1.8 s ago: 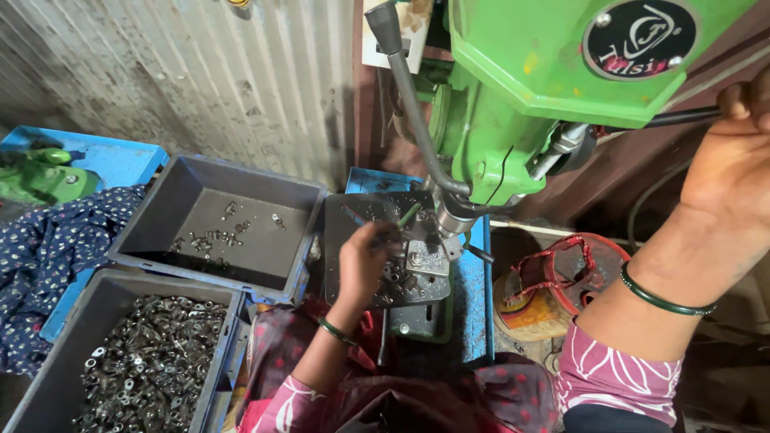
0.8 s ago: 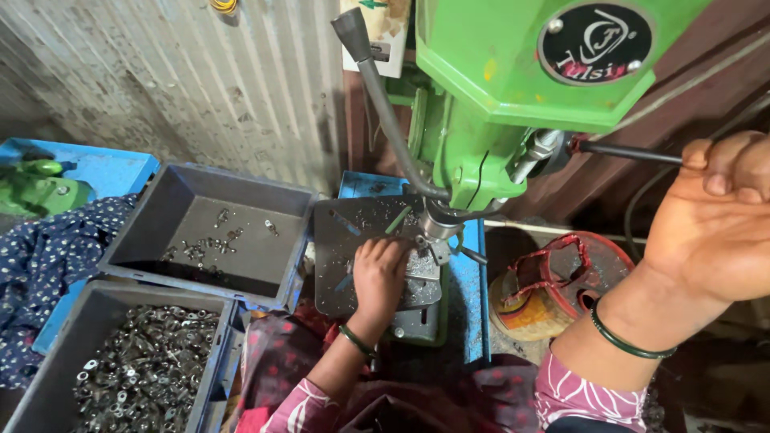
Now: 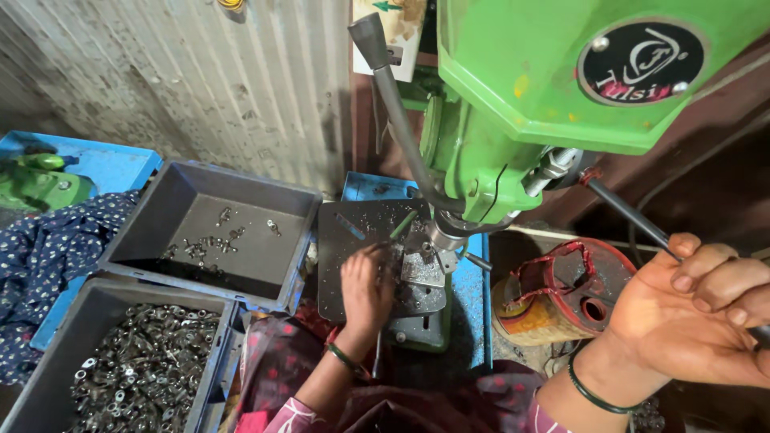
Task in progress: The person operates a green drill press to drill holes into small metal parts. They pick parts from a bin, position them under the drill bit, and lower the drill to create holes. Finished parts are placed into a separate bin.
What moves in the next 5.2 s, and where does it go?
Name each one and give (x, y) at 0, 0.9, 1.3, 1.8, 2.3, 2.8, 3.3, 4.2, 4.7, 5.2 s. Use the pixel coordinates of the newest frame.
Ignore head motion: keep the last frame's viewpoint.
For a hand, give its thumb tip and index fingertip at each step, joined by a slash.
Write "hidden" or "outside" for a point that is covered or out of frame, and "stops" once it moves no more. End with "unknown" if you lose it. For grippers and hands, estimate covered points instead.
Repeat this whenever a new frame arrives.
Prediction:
black drill press feed lever: (638, 219) (692, 115) (696, 115) (701, 117) (710, 118) (706, 117) (707, 127) (636, 215) (702, 102) (647, 201)
left hand: (389, 267)/(385, 250) (400, 251)/(397, 242) (408, 260)/(403, 251) (407, 261)/(404, 254) (409, 263)/(406, 254) (405, 264)/(405, 254) (417, 259)/(417, 247) (407, 255)/(402, 236) (421, 255)/(413, 234) (418, 252)/(414, 234)
right hand: outside/(717, 317) outside outside outside outside outside outside outside/(723, 311) outside outside/(746, 267)

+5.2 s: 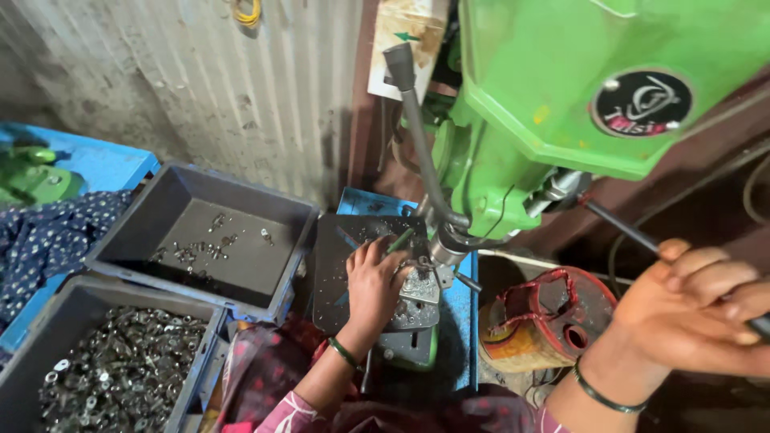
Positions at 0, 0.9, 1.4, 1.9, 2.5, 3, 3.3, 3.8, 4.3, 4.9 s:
black drill press feed lever: (630, 231) (547, 246) stops
small metal part with hole: (420, 261) (407, 287) stops
left hand: (412, 269)/(409, 251) (414, 325)/(411, 289) (488, 413)/(497, 389) (481, 405)/(495, 376) (482, 408)/(495, 374) (480, 404)/(491, 378) (479, 403)/(490, 375) (479, 405)/(489, 370) (475, 405)/(477, 394) (474, 404)/(492, 377)
right hand: outside/(718, 298) (672, 319)/(659, 300) outside/(500, 380) outside/(490, 380) outside/(484, 384) outside/(482, 389) outside/(487, 381) outside/(477, 396) (489, 410)/(493, 391) (479, 409)/(500, 410)

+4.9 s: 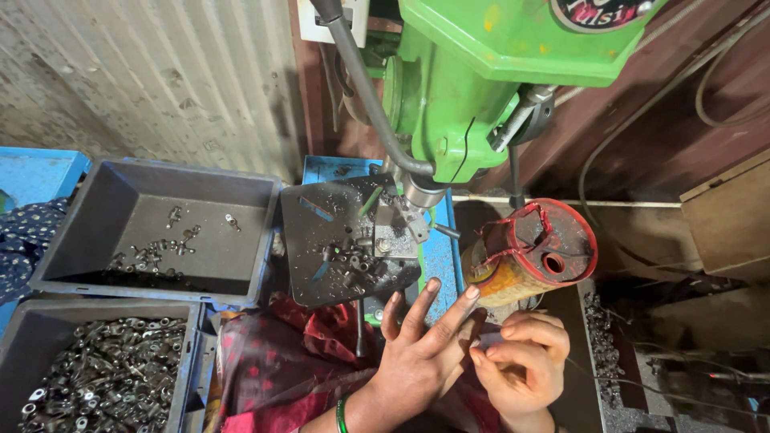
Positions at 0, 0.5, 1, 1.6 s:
left hand: (464, 345)/(477, 317) (328, 327)/(317, 306) (342, 363)/(333, 354) (392, 372)/(380, 353)
right hand: (468, 349)/(488, 346) (448, 377)/(440, 369) (335, 308)/(341, 300) (344, 314)/(347, 299)

